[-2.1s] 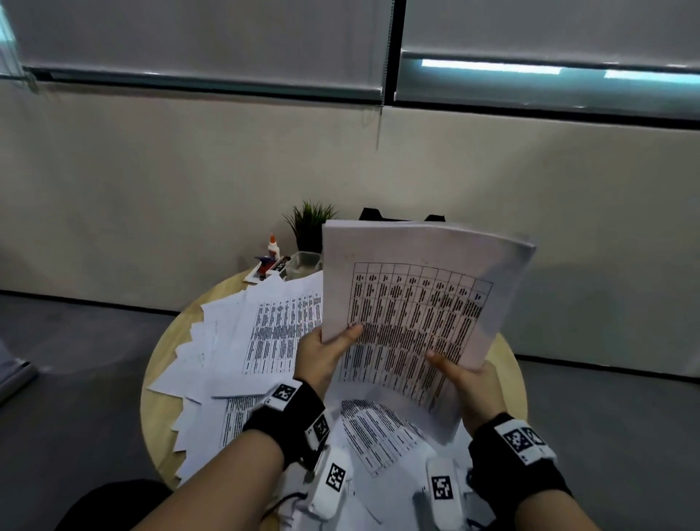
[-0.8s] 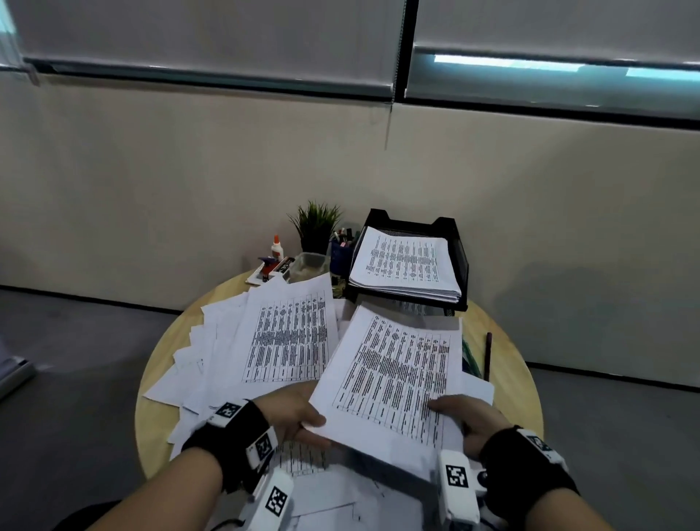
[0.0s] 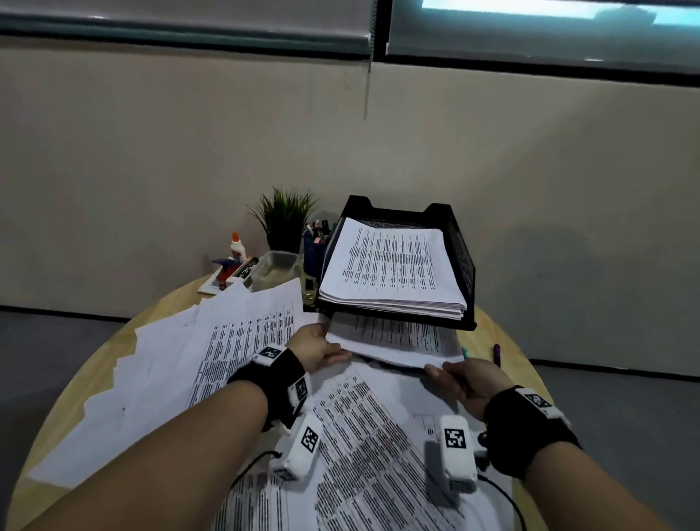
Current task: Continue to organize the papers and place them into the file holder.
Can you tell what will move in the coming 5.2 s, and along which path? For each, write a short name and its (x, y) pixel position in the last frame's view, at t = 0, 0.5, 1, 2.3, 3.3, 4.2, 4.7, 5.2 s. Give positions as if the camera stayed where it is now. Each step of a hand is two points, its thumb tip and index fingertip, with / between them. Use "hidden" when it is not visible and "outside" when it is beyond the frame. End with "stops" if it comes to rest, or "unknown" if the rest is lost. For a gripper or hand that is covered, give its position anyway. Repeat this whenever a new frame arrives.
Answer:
stack of printed papers: (394, 339) (390, 335) (381, 360) stops
stack of printed papers: (369, 449) (369, 449) (369, 449) (392, 434) (399, 410) (369, 433) (358, 440) (361, 453)
left hand: (339, 351)/(345, 343) (337, 339)/(335, 341) (340, 427)/(325, 414) outside/(287, 528) (164, 461)/(136, 446) (165, 448)/(162, 456) outside outside
right hand: (446, 370)/(442, 368) (435, 359)/(433, 370) (424, 435)/(433, 434) (473, 511)/(466, 511) (480, 500)/(474, 479) outside/(435, 529) outside outside

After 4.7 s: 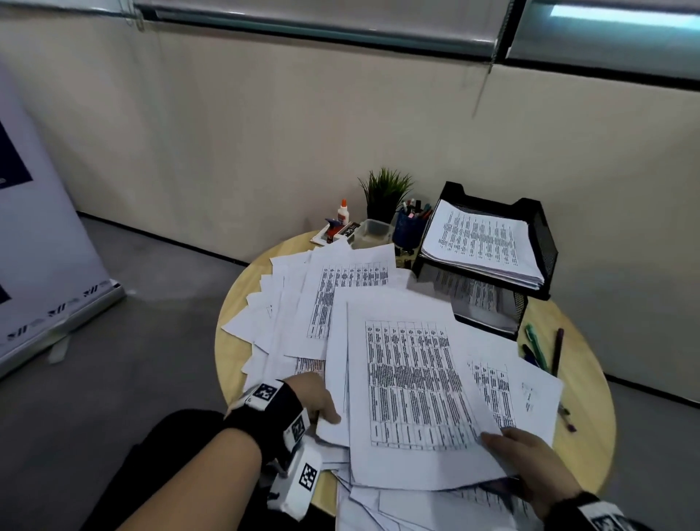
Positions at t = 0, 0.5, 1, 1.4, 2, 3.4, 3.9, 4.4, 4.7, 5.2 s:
stack of printed papers: (413, 389) (412, 395) (393, 399) (393, 400) (406, 447) (422, 432) (419, 429) (423, 417) (414, 413) (372, 392)
left hand: (336, 417)/(320, 413) (349, 400)/(351, 403) (314, 344)/(299, 342) (305, 351)/(304, 347) (318, 408)/(318, 408) (304, 378)/(280, 377) (297, 371)/(267, 349) (318, 374)/(316, 369) (329, 375)/(316, 378) (332, 384)/(327, 363)
right hand: (474, 437)/(486, 456) (465, 431)/(480, 440) (415, 456)/(463, 411) (422, 461)/(462, 417) (443, 505)/(485, 443) (473, 449)/(473, 442) (473, 446)/(472, 439) (481, 422)/(477, 415) (466, 416)/(472, 401) (416, 396)/(426, 377)

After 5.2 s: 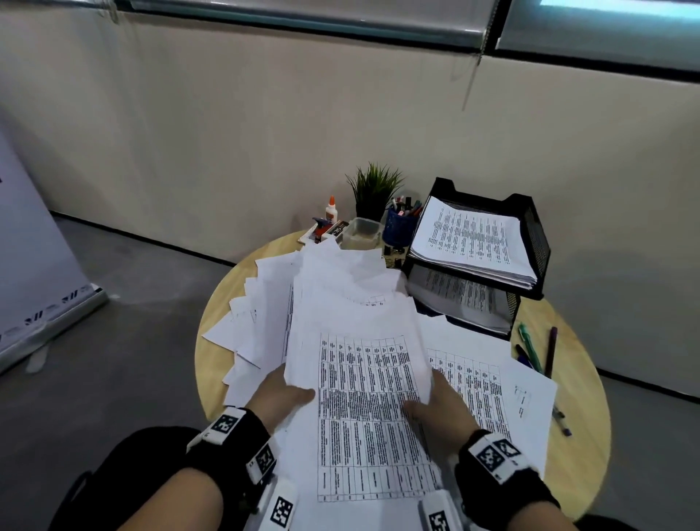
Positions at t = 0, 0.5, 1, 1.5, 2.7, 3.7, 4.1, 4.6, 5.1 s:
stack of printed papers: (361, 400) (370, 371) (439, 272) (450, 294) (475, 304) (480, 314) (476, 333) (484, 347) (479, 350)
left hand: (318, 395)/(313, 371) (322, 381)/(310, 350) (365, 286)/(357, 275) (382, 252)/(379, 244) (415, 208)/(382, 203) (421, 293)/(420, 286) (422, 318)/(412, 308) (433, 350)/(412, 327) (434, 349)/(408, 331)
right hand: (407, 404)/(416, 383) (419, 384)/(418, 376) (492, 300)/(484, 291) (494, 289)/(486, 272) (533, 287)/(516, 273) (507, 323)/(512, 310) (518, 332)/(526, 310) (598, 262)/(614, 201) (588, 308)/(591, 268)

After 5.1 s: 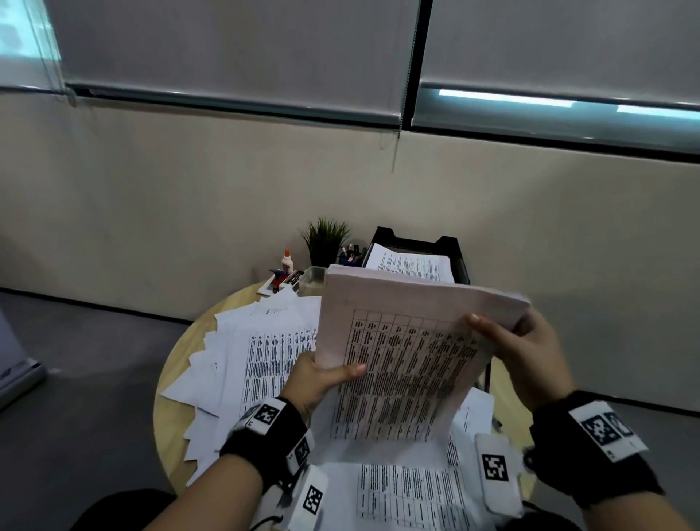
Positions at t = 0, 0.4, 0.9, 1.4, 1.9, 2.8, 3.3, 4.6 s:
stack of printed papers: (405, 367) (402, 351) (402, 340) (387, 409) (395, 371) (404, 315) (389, 323) (389, 323)
stack of printed papers: (405, 493) (405, 493) (405, 493) (405, 493) (405, 493) (405, 493) (405, 493) (372, 451)
left hand: (371, 372)/(352, 361) (362, 370)/(349, 364) (357, 394)/(343, 399) (344, 444)/(345, 432) (333, 423)/(351, 408) (367, 332)/(363, 329) (363, 334)/(354, 340) (281, 429)/(284, 422)
right hand: (469, 322)/(475, 292) (423, 385)/(428, 365) (413, 414)/(413, 416) (404, 474)/(412, 483) (419, 421)/(422, 413) (436, 347)/(436, 346) (447, 348)/(447, 360) (421, 482)/(449, 474)

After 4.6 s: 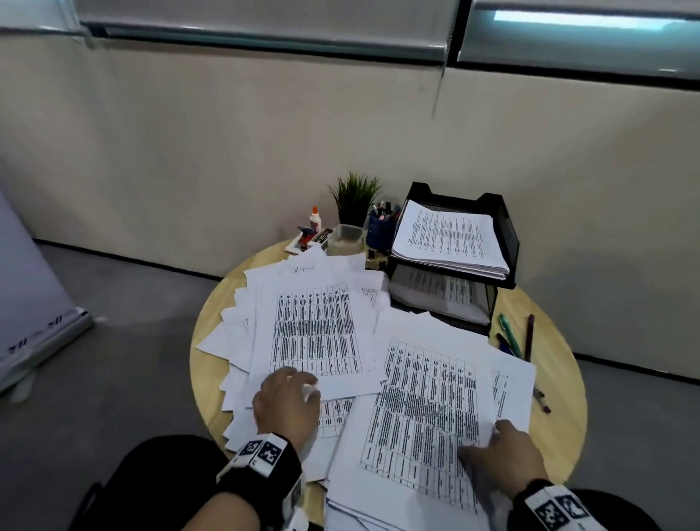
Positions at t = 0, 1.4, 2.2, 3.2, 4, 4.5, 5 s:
stack of printed papers: (421, 422) hidden hidden hidden (387, 397) (365, 372) (356, 379)

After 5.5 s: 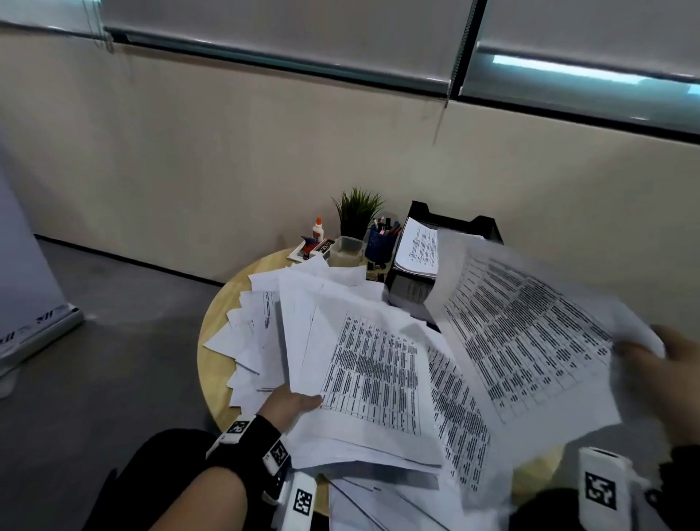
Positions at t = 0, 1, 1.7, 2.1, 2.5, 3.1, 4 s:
stack of printed papers: (366, 378) (385, 396) (402, 394) (422, 362) (449, 288) (452, 325) (446, 323)
left hand: (327, 400)/(317, 386) (349, 404)/(340, 396) (356, 428)/(357, 400) (367, 371)/(360, 348) (407, 286)/(393, 266) (427, 302)/(406, 282) (415, 347)/(363, 332)
right hand: (616, 344)/(626, 360) (437, 460)/(443, 449) (449, 427)/(436, 420) (483, 409)/(462, 387) (490, 332)/(496, 314) (493, 325)/(492, 304) (462, 374)/(462, 371)

